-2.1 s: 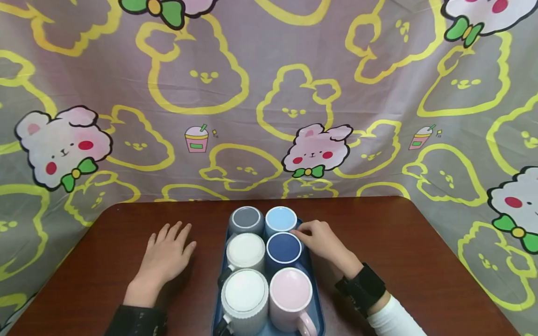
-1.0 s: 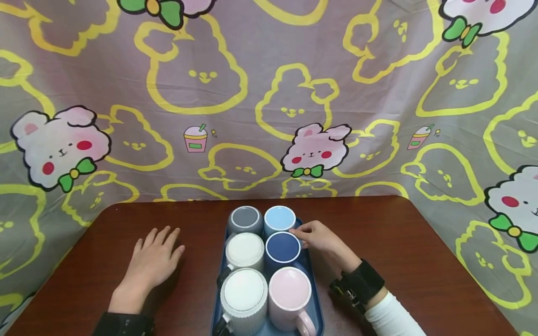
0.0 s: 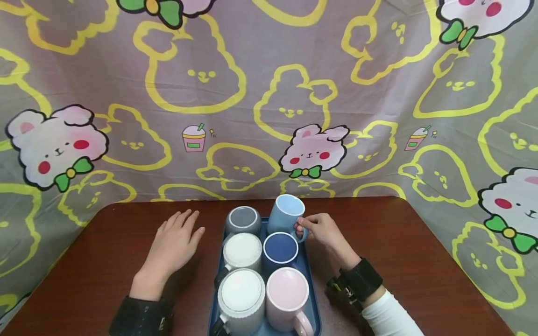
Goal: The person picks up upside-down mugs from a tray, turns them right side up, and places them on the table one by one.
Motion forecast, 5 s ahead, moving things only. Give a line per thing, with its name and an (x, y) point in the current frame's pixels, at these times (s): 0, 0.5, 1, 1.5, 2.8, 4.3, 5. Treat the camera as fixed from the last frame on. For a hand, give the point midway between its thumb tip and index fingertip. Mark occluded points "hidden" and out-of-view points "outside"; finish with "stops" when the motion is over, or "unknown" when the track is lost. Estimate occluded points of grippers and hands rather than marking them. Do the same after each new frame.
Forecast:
light blue mug: (285, 216) (287, 206) (287, 196) (288, 187) (282, 170) (278, 165) (278, 163)
left hand: (192, 219) (202, 212) (217, 203) (239, 204) (269, 200) (261, 183) (256, 179)
right hand: (285, 221) (288, 212) (289, 203) (291, 196) (288, 183) (281, 182) (276, 183)

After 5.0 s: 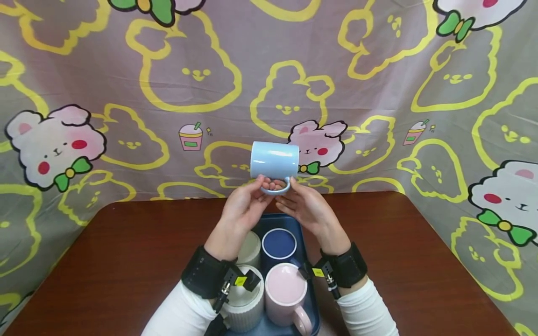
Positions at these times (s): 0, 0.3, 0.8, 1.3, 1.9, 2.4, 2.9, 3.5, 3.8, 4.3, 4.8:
light blue mug: (274, 161) (267, 158) (244, 157) (222, 161) (209, 175) (198, 186) (190, 192) (189, 196) (189, 199) (186, 199) (183, 199)
left hand: (252, 177) (245, 175) (224, 173) (207, 176) (196, 188) (187, 197) (178, 202) (178, 203) (179, 204) (177, 204) (174, 205)
right hand: (273, 181) (272, 182) (284, 183) (294, 193) (303, 202) (307, 209) (310, 213) (316, 214) (319, 215) (323, 217) (326, 219)

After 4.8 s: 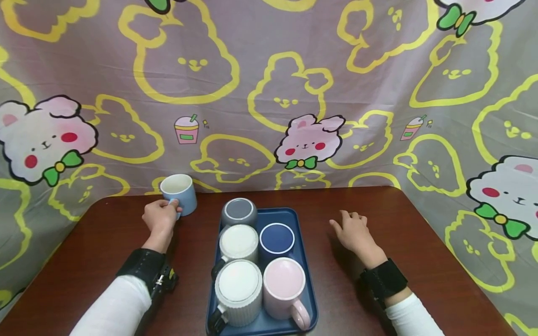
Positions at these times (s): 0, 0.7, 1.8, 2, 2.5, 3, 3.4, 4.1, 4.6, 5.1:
left hand: (169, 200) (167, 200) (183, 196) (193, 202) (206, 214) (212, 222) (216, 225) stops
right hand: (323, 214) (326, 215) (320, 212) (317, 211) (309, 209) (305, 207) (300, 206) (293, 204) (287, 205) (285, 205)

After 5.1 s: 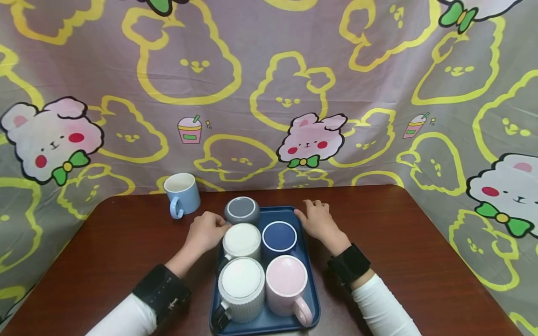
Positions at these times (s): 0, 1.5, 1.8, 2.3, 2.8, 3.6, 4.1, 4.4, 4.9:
gray mug: (242, 211) (239, 184) (243, 177) (250, 169) (259, 165) (266, 154) (278, 150) (284, 153) (285, 154)
left hand: (220, 226) (219, 196) (223, 191) (230, 183) (238, 179) (245, 170) (256, 167) (261, 169) (262, 171)
right hand: (287, 204) (282, 194) (281, 193) (279, 192) (275, 190) (272, 185) (270, 182) stops

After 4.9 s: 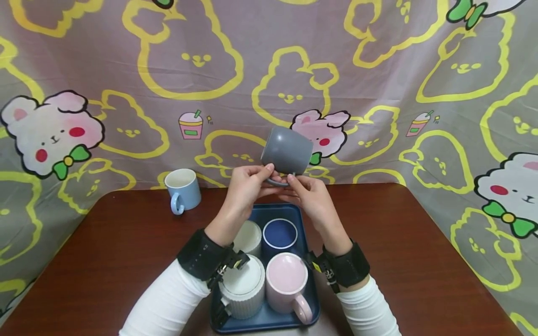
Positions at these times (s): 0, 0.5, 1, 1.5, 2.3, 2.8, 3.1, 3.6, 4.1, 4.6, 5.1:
gray mug: (287, 151) (285, 152) (284, 152) (283, 152) (279, 151) (273, 148) (267, 149) (256, 152) (243, 156) (235, 160) (228, 163)
left hand: (264, 169) (261, 173) (262, 174) (265, 175) (262, 174) (240, 170) (226, 175) (214, 195) (214, 211) (211, 220) (206, 224)
right hand: (274, 178) (273, 177) (274, 175) (278, 173) (276, 170) (270, 166) (261, 164) (247, 162) (233, 163) (225, 163) (216, 163)

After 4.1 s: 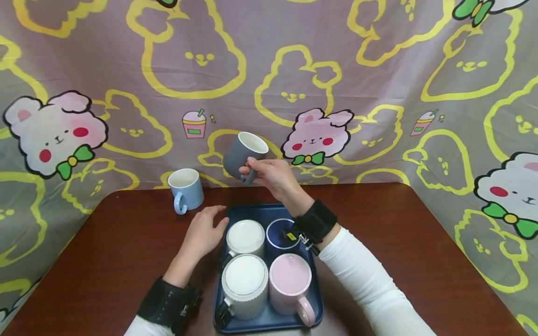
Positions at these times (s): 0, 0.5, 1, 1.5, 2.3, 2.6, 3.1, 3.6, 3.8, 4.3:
gray mug: (245, 156) (238, 160) (231, 163) (223, 167) (222, 176) (220, 176) (218, 178) (219, 183) stops
left hand: (217, 211) (214, 220) (209, 223) (203, 229) (203, 234) (201, 237) stops
right hand: (236, 163) (227, 163) (218, 163) (211, 165) (208, 175) (207, 178) (206, 180) (206, 184) (206, 186) (202, 191)

